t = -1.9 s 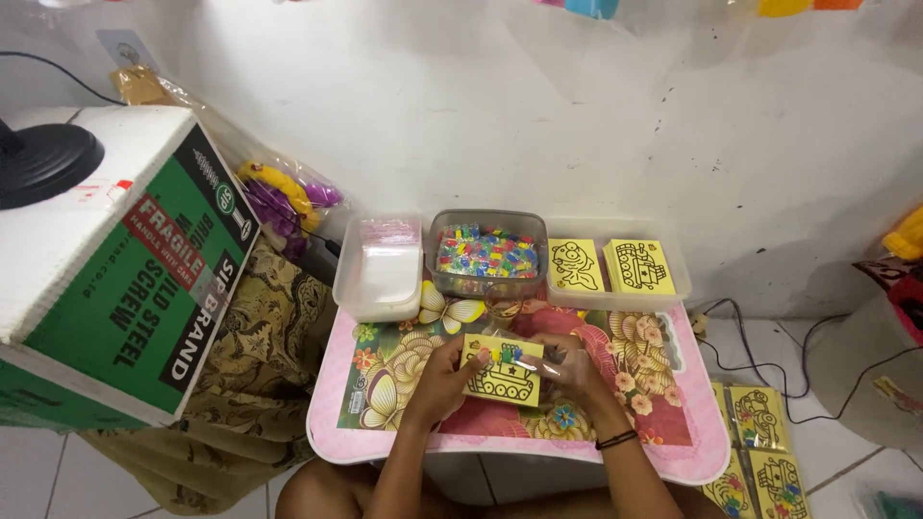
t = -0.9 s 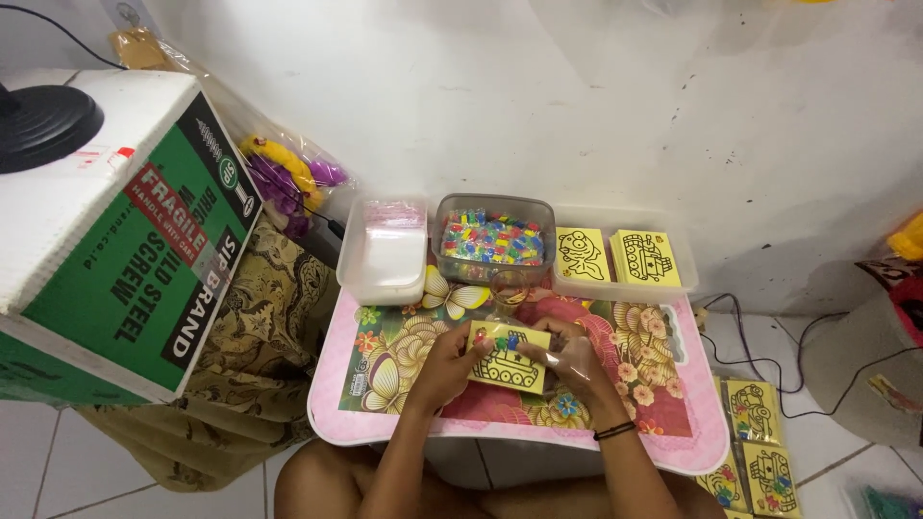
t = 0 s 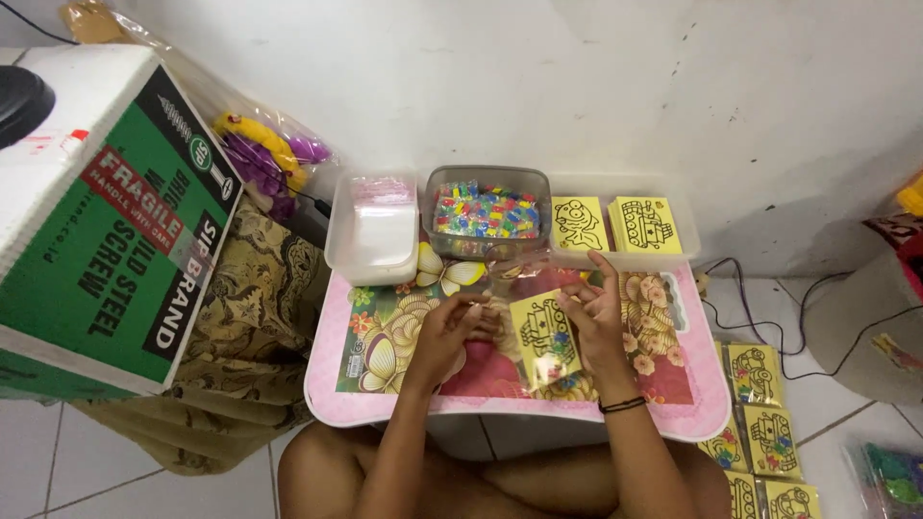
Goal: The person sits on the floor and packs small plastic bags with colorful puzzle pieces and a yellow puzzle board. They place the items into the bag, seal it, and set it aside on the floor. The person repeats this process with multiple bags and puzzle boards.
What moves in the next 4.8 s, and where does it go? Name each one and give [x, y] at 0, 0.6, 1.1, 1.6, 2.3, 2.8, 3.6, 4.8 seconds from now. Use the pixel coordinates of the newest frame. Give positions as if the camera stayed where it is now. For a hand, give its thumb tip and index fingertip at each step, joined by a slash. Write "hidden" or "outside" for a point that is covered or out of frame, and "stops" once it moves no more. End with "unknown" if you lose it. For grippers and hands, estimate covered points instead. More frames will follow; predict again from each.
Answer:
clear bag packed with yellow board and colorful pieces: [545, 337] [519, 344] [516, 344] [514, 340] [519, 341] [521, 344] [525, 337] [519, 344]
left hand: [482, 310]/[492, 299] [485, 317]/[474, 289] [488, 318]/[487, 302] [485, 314]/[485, 295] [485, 313]/[487, 301] [489, 310]/[488, 315] [481, 306]/[483, 289] [479, 313]/[485, 326]
right hand: [557, 297]/[590, 252] [538, 311]/[535, 284] [538, 313]/[538, 288] [534, 311]/[533, 294] [534, 307]/[535, 304] [534, 312]/[537, 308] [540, 299]/[544, 295] [539, 305]/[544, 305]

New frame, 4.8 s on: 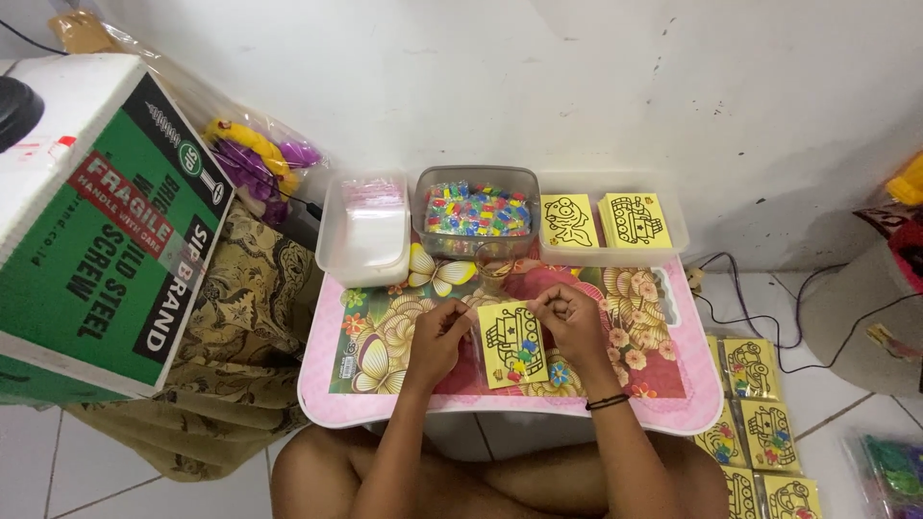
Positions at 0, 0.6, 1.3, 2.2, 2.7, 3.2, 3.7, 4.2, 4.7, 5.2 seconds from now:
clear bag packed with yellow board and colorful pieces: [512, 343] [514, 345] [509, 336] [572, 340] [745, 348] [831, 355] [731, 403] [719, 402] [722, 398] [770, 425]
left hand: [471, 314]/[477, 326] [482, 321]/[483, 324] [476, 314]/[476, 317] [474, 317]/[478, 318] [470, 312]/[470, 317] [459, 312]/[455, 319] [459, 308]/[458, 317] [466, 310]/[467, 316] [467, 310]/[469, 312] [477, 309]/[478, 314]
right hand: [531, 304]/[536, 304] [531, 302]/[538, 305] [531, 311]/[541, 286] [579, 329]/[574, 315] [744, 346]/[737, 329] [824, 362]/[819, 345] [736, 412]/[733, 393] [699, 420]/[700, 399] [709, 412]/[709, 395] [647, 335]/[647, 310]

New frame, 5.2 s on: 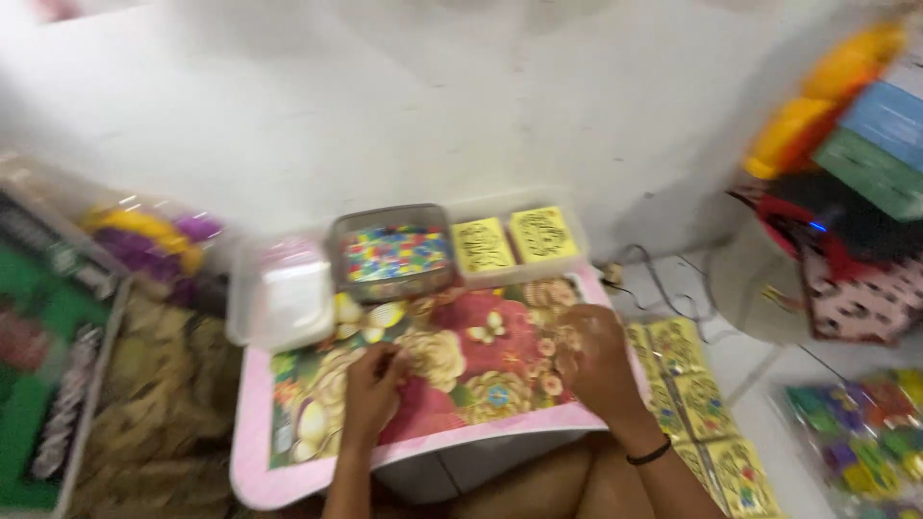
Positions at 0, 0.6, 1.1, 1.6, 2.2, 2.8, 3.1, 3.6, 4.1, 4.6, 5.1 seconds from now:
clear plastic bag: hidden hidden hidden hidden hidden [309, 278] [349, 263] [486, 335] [480, 338] stops
left hand: [407, 356]/[410, 360] [411, 359]/[414, 362] [346, 314]/[348, 304] [319, 305]/[308, 301] [328, 317]/[312, 313] [309, 286]/[302, 289] [316, 265]/[313, 272] [472, 368]/[464, 372] [466, 361]/[449, 337] [433, 366]/[439, 360] [434, 352]/[437, 351]
right hand: [565, 348]/[559, 325] [467, 332]/[466, 323] [461, 309]/[457, 304] [483, 309]/[487, 323] [482, 307]/[475, 309] [481, 309]/[464, 310] [483, 302]/[483, 330] [524, 302]/[488, 320] [504, 301]/[497, 300] [505, 305]/[501, 303] [517, 311]/[506, 311]

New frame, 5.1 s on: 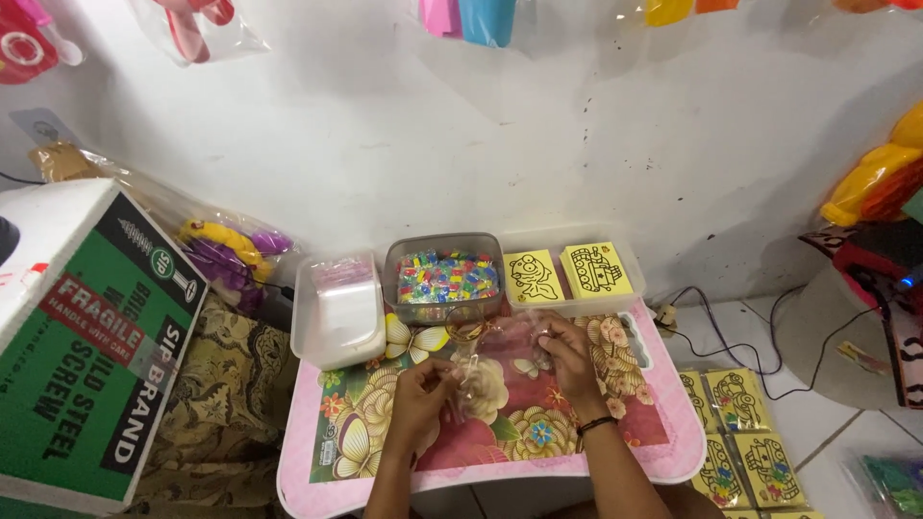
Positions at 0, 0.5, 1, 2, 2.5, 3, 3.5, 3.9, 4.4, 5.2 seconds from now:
yellow puzzle board with tank drawing: [596, 270] [596, 270] [596, 270] [596, 270] [596, 270] [596, 270] [596, 270] [596, 270] [587, 268] [568, 253]
left hand: [458, 375]/[461, 374] [462, 367]/[471, 372] [475, 377]/[470, 384] [467, 362]/[470, 384] [454, 350]/[468, 379] [464, 363]/[470, 380] stops
right hand: [543, 342]/[532, 340] [545, 340]/[522, 327] [537, 343]/[512, 334] [540, 328]/[513, 347] [536, 331]/[521, 351] [545, 320]/[519, 355] [551, 322]/[526, 340] [565, 298]/[567, 303] [578, 291]/[591, 276] [596, 246]/[600, 252]

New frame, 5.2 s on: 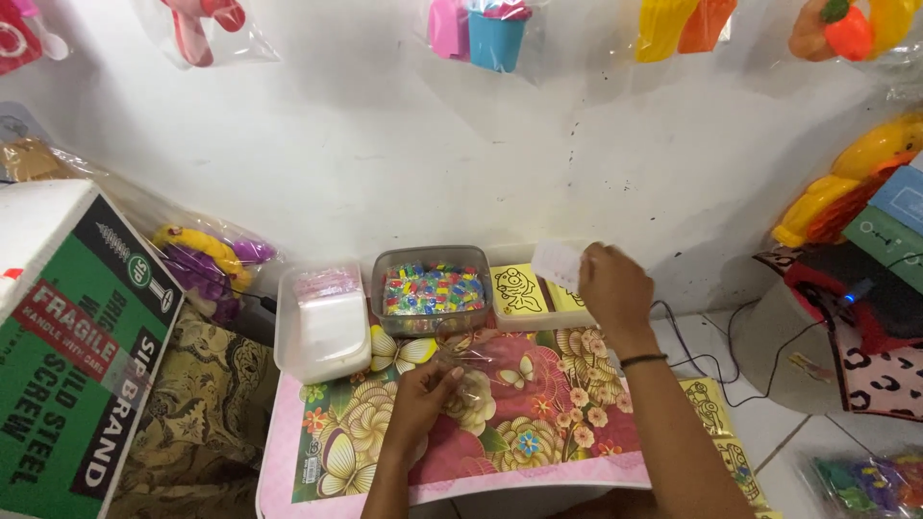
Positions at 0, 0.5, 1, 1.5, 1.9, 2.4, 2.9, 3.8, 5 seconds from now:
yellow puzzle board with tank drawing: [560, 264] [581, 323] [577, 334] [573, 349] [569, 358] [562, 358] [556, 363] [534, 361] [512, 371]
right hand: [590, 257]/[592, 264] [625, 336]/[616, 323] [594, 353]/[611, 334] [598, 358]/[612, 344] [595, 362]/[614, 343] [594, 360]/[608, 343] [594, 356]/[601, 344] [548, 359]/[566, 333] [532, 373]/[537, 328]

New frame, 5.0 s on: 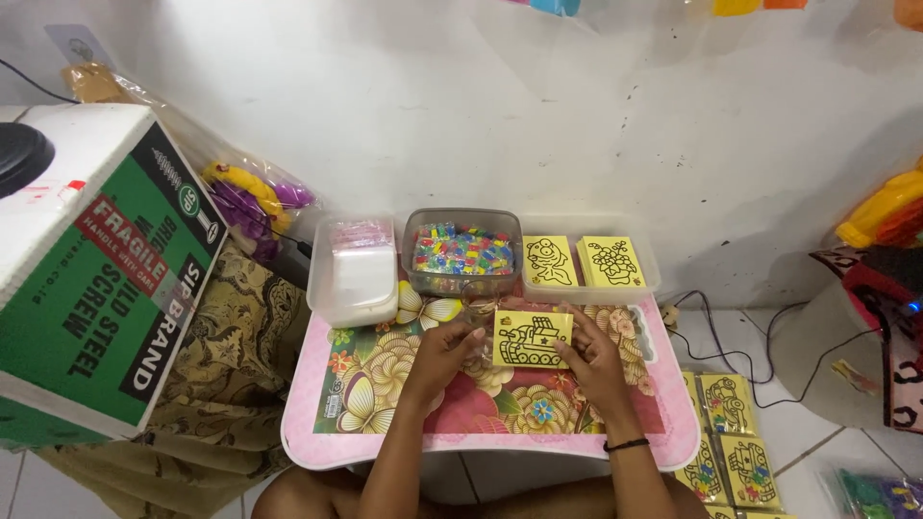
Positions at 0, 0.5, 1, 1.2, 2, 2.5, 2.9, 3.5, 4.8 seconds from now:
clear plastic bag: [519, 336] [515, 336] [512, 336] [512, 337] [514, 338] [510, 340] [509, 341] [508, 341] [497, 346]
yellow puzzle board with tank drawing: [532, 339] [524, 338] [518, 339] [517, 338] [510, 340] [503, 342] [499, 343] [495, 345] [468, 348]
left hand: [483, 331]/[487, 347] [481, 330]/[488, 342] [482, 329]/[488, 340] [482, 328]/[488, 343] [488, 331]/[487, 353] [493, 330]/[478, 360] [492, 328]/[476, 360] [500, 330]/[466, 361] [456, 347]/[461, 348]
right hand: [552, 344]/[562, 301] [555, 345]/[561, 325] [554, 344]/[562, 324] [552, 345]/[558, 331] [553, 347]/[551, 333] [550, 351]/[546, 335] [543, 350]/[539, 332] [540, 356]/[536, 336] [582, 338]/[574, 340]

